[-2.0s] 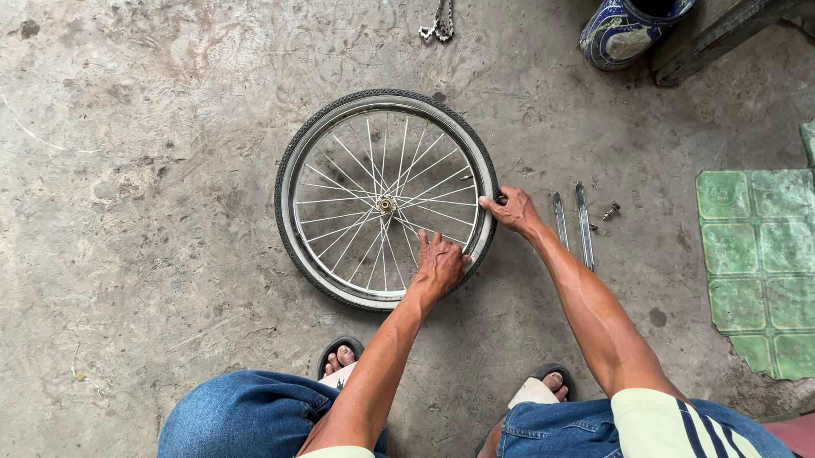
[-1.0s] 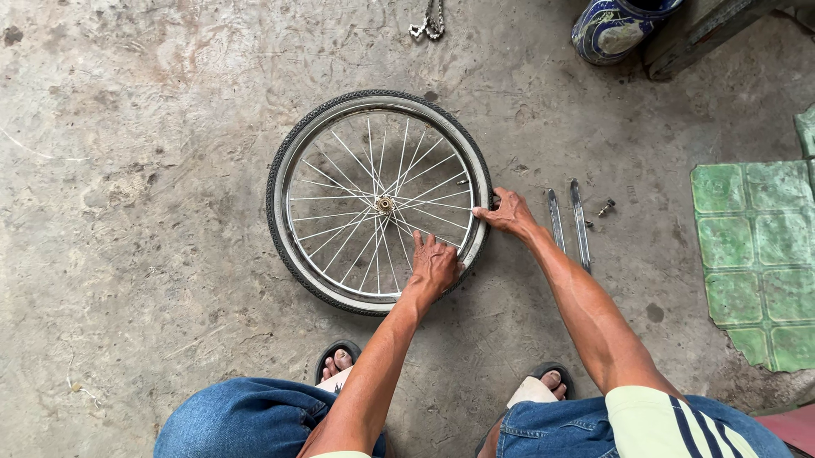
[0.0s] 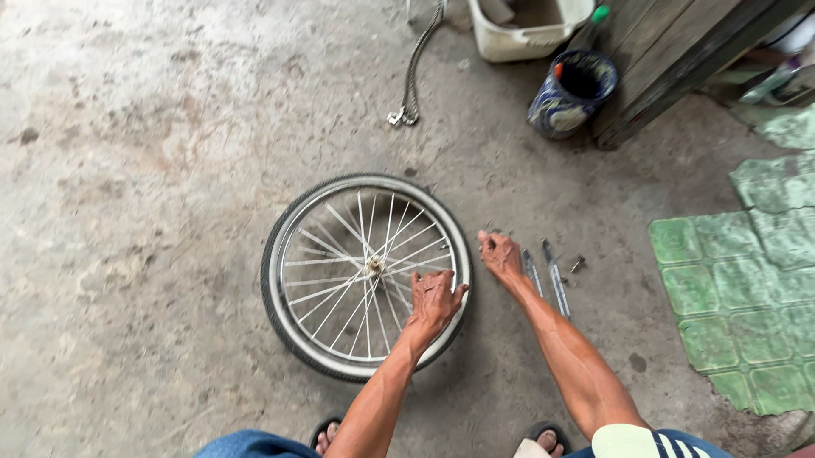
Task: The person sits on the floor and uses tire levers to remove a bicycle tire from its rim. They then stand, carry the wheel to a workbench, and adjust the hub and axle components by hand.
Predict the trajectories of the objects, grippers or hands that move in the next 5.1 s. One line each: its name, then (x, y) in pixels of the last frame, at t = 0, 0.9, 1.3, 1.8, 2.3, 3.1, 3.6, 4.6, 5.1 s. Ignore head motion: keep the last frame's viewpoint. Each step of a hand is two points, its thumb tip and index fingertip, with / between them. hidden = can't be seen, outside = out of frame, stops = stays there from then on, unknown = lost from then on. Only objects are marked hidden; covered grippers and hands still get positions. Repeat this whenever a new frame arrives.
spoked bicycle wheel with black tire: (368, 276) (553, 202) stops
left hand: (473, 281)/(458, 274) (641, 129)/(606, 102) unknown
right hand: (472, 223)/(476, 240) (659, 104)/(639, 125) unknown

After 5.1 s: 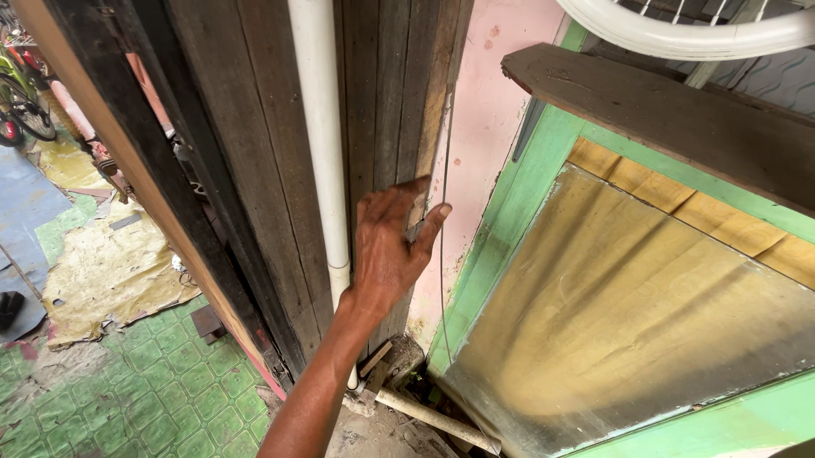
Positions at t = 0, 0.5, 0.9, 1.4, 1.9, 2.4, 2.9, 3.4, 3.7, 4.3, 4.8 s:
white bicycle wheel without tire: hidden hidden (292, 174) (37, 416) outside outside outside outside outside outside outside
left hand: (445, 210)/(425, 185) (299, 145)/(224, 83) outside outside outside outside outside outside outside outside outside

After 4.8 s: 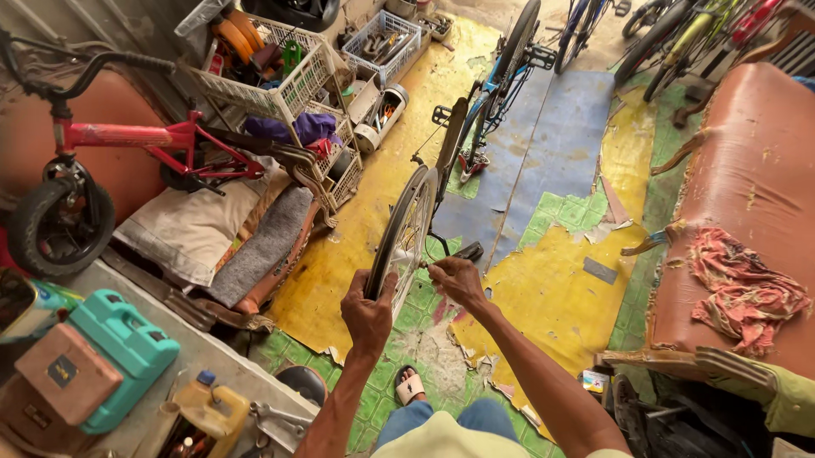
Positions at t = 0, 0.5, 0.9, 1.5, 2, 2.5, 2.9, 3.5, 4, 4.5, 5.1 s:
white bicycle wheel without tire: (405, 248) (413, 188) (429, 158) (429, 157) (430, 157) (424, 180) (428, 185) stops
left hand: (393, 274)/(382, 284) (405, 198)/(396, 209) (426, 165)/(415, 174) (423, 160)/(413, 167) (430, 150)/(421, 155) (391, 169)/(393, 176) (401, 173)/(403, 174) stops
right hand: (432, 268)/(433, 268) (435, 211)/(436, 213) (444, 180)/(444, 183) (442, 179)/(441, 183) (444, 182)/(443, 186) (444, 189)/(443, 193) (448, 194)/(447, 198) (449, 197)/(445, 202) (448, 197)/(445, 201) (445, 197)/(441, 198) (448, 202)/(443, 206)

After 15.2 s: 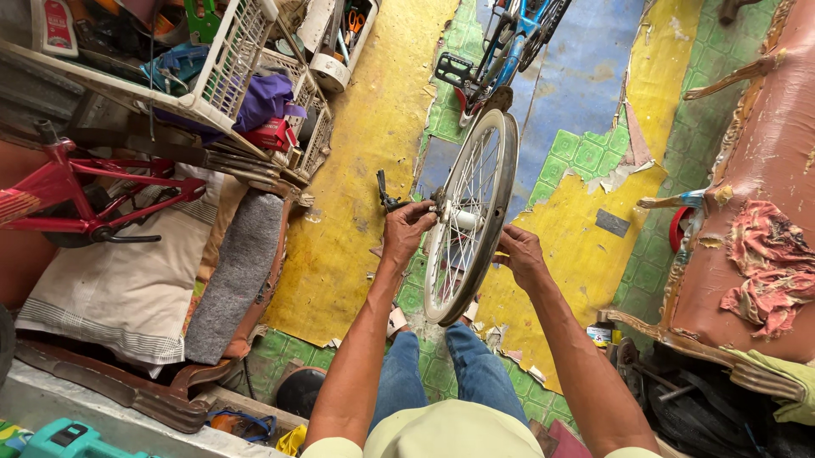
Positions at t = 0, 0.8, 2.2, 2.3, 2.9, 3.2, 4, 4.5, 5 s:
right hand: (497, 230)/(489, 230) (492, 232)/(485, 231) (494, 234)/(486, 232) (493, 234)/(485, 231) (495, 233)/(488, 229) (494, 238)/(490, 231) (507, 233)/(498, 233) stops

